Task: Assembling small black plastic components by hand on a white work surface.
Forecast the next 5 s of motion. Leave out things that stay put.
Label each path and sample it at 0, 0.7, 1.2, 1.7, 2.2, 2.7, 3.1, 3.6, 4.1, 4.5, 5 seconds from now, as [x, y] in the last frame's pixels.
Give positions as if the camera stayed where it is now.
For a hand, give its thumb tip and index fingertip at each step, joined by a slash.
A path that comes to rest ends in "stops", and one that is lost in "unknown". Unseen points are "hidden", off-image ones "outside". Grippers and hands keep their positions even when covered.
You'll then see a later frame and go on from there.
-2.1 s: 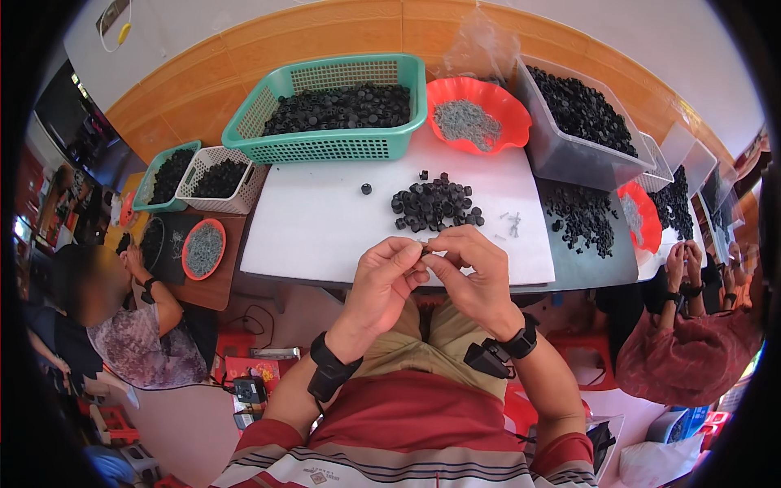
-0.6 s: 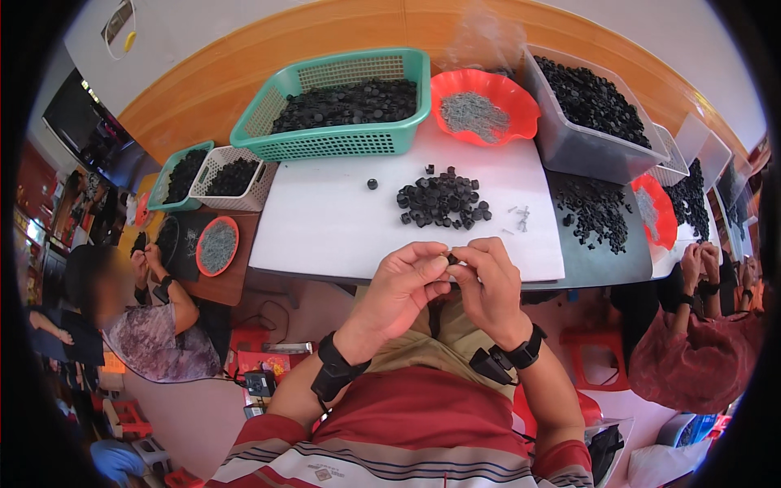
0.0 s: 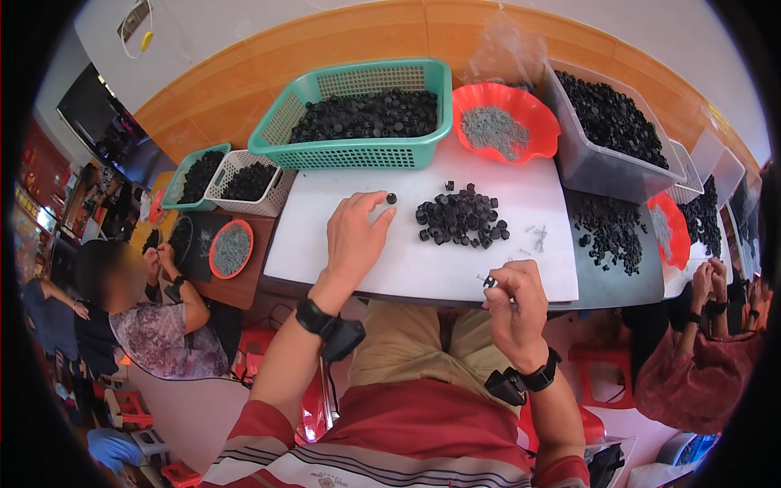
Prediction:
black plastic insert with metal pins: [489, 282] [489, 290] [490, 284] [473, 281] [459, 276] [448, 275] [448, 276] [450, 281] [452, 278] [452, 278] hidden
round black plastic cap: [390, 198] [393, 203] [395, 206] [416, 243] [436, 260] [441, 267] [442, 269] [446, 272] stops
left hand: [392, 213]/[385, 198] [394, 212]/[397, 204] [395, 217]/[397, 202] [405, 250]/[413, 236] [414, 263]/[428, 250] [421, 271]/[434, 257] [425, 274]/[437, 260] [430, 279]/[441, 267] [432, 278]/[444, 267] stops
right hand: [482, 288]/[492, 275] [484, 297]/[492, 285] [485, 291]/[492, 278] [466, 289]/[475, 273] [453, 283]/[463, 268] [445, 282]/[452, 267] [444, 284]/[451, 269] [445, 288]/[454, 275] [450, 285]/[454, 269] stops

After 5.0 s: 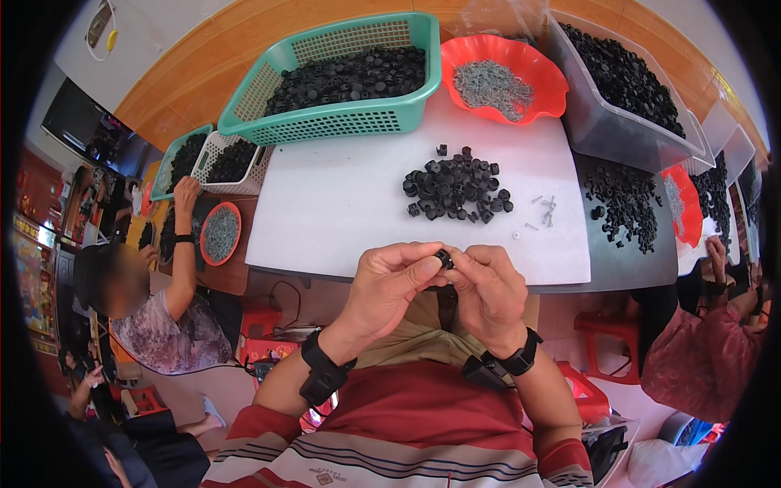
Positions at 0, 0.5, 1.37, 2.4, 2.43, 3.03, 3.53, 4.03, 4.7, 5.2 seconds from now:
round black plastic cap: [443, 259] [450, 265] [458, 275] [453, 305] [453, 306] [425, 275] [405, 240] [398, 227] stops
left hand: [428, 263]/[443, 245] [441, 271]/[453, 253] [451, 285]/[461, 268] [442, 306]/[445, 283] [441, 306]/[444, 283] [417, 283]/[425, 269] [408, 250]/[407, 233] [402, 240]/[402, 222] stops
right hand: [447, 268]/[453, 251] [453, 273]/[459, 257] [455, 280]/[467, 272] [447, 317]/[446, 292] [447, 318]/[446, 291] [533, 247]/[535, 236] [533, 249]/[538, 241] [529, 246]/[534, 237] stops

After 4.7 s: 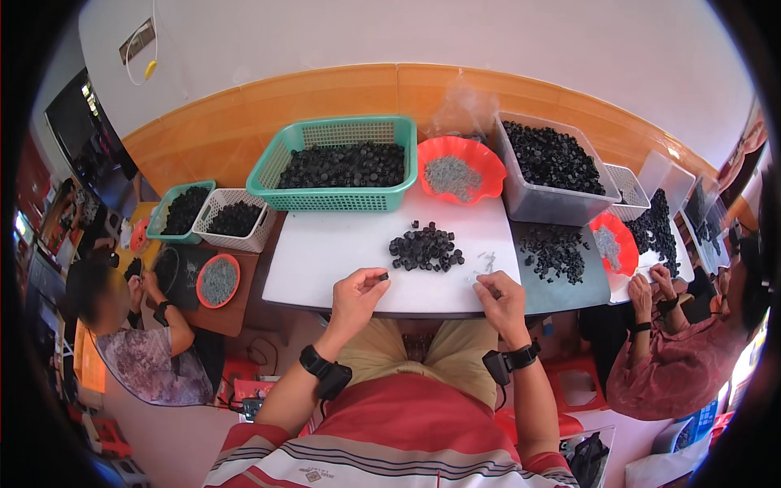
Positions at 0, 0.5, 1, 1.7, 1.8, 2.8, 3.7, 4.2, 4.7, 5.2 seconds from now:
round black plastic cap: [383, 277] [383, 276] [369, 252] hidden hidden hidden hidden hidden hidden hidden
round black plastic cap: hidden hidden hidden hidden hidden [396, 269] [400, 272] [407, 280] [411, 280] [414, 280]
left hand: [387, 284]/[384, 272] [386, 283]/[384, 273] [372, 259]/[369, 245] [361, 235]/[360, 224] [382, 250]/[382, 238] [394, 275]/[396, 264] [399, 278]/[398, 268] [405, 285]/[407, 276] stops

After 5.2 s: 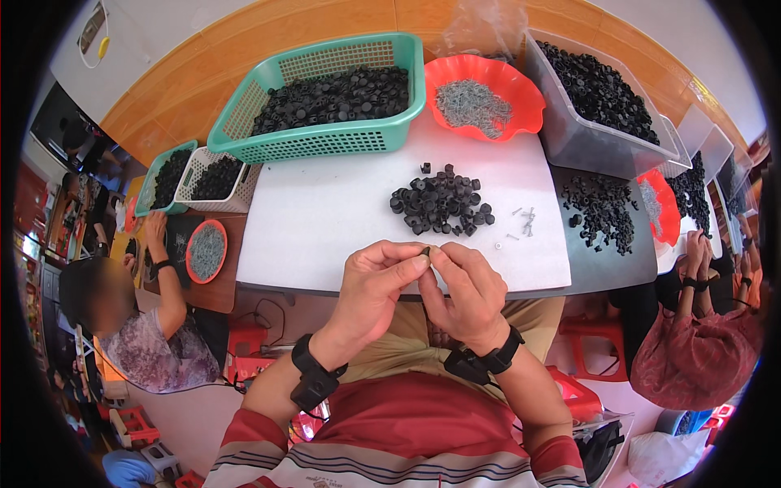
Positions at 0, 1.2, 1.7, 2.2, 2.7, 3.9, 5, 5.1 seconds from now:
round black plastic cap: [425, 253] [413, 237] stops
black plastic insert: hidden [439, 279] [442, 280] [440, 276] [437, 272] [462, 289] [473, 299] [474, 298]
small metal pin: hidden hidden hidden hidden [452, 277] [467, 290] [474, 281] [475, 281]
left hand: [417, 263]/[421, 249] [431, 280]/[434, 271] [436, 284]/[448, 270] [431, 270]/[441, 269] [421, 270]/[432, 263] [447, 288]/[457, 281] [458, 290]/[469, 277] [457, 290]/[470, 275]
right hand: [428, 266]/[434, 249] [441, 289]/[445, 278] [516, 245]/[511, 232] [514, 250]/[501, 235] [457, 285]/[455, 273] [464, 301]/[465, 287] [467, 308]/[474, 280] [467, 307]/[476, 280]

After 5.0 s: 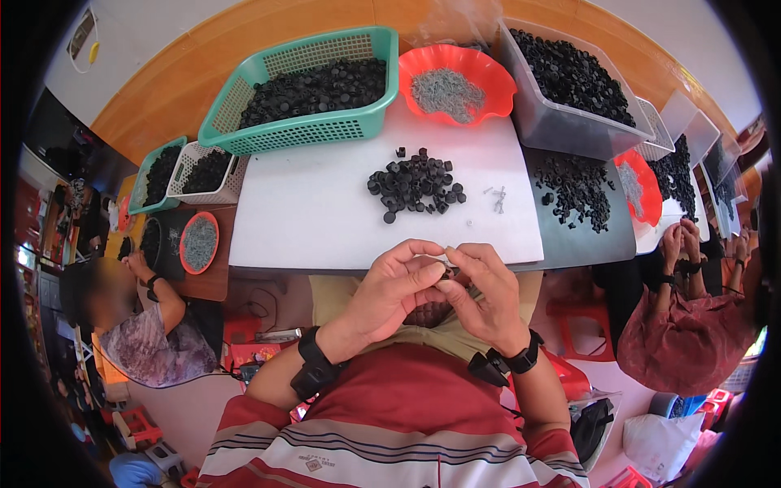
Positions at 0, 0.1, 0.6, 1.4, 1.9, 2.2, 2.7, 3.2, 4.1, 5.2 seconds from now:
round black plastic cap: [389, 217] [389, 217] [389, 217] [389, 217] [389, 217] [390, 219] [393, 229] [405, 237] [417, 246] [426, 250]
black plastic insert: [447, 273] [447, 272] [440, 262] [434, 265] [448, 258] [452, 261] [448, 260] [443, 257] [424, 253] hidden
left hand: [432, 265]/[442, 253] [431, 264]/[443, 250] [423, 260]/[436, 249] [418, 258]/[426, 255] [385, 232]/[378, 216] [390, 228]/[385, 214] [390, 238]/[394, 222] [393, 239]/[404, 225] [399, 247]/[414, 235] [411, 252]/[423, 240]
right hand: [442, 282]/[446, 255] [441, 280]/[448, 255] [438, 273]/[447, 257] [430, 271]/[438, 254] [441, 264]/[453, 249] [446, 267]/[457, 253] [444, 265]/[453, 251] [437, 263]/[447, 248] [422, 260]/[427, 242] [427, 260]/[434, 243]

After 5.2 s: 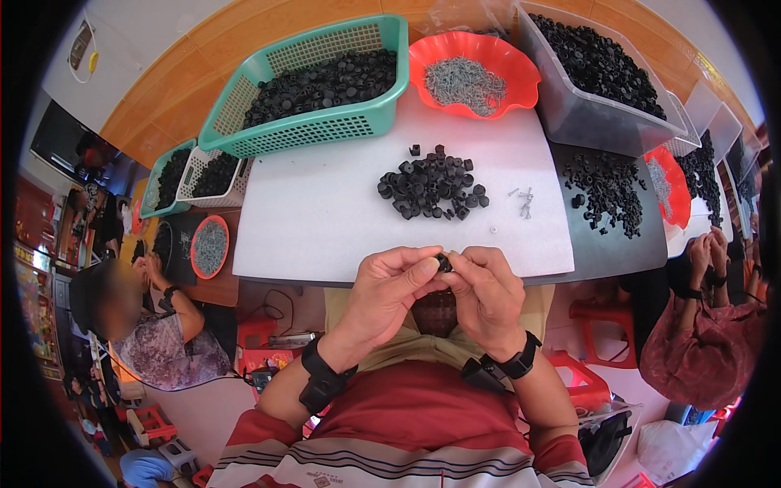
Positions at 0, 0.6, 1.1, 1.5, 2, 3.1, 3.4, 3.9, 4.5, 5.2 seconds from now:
round black plastic cap: [442, 262] [448, 266] [453, 273] [458, 280] [454, 296] hidden hidden hidden hidden hidden
left hand: [426, 264]/[439, 250] [436, 268]/[448, 254] [440, 275]/[451, 264] [448, 282]/[459, 271] [443, 293]/[438, 270] [389, 215]/[386, 205] [292, 125]/[287, 115] [363, 199]/[359, 189] [387, 218]/[386, 207] [390, 218]/[388, 211]
right hand: [444, 272]/[451, 254] [455, 274]/[457, 257] [454, 278]/[461, 267] [456, 285]/[463, 278] [446, 306]/[445, 278] [513, 252]/[517, 244] [514, 248]/[517, 243] [520, 247]/[524, 241] stops

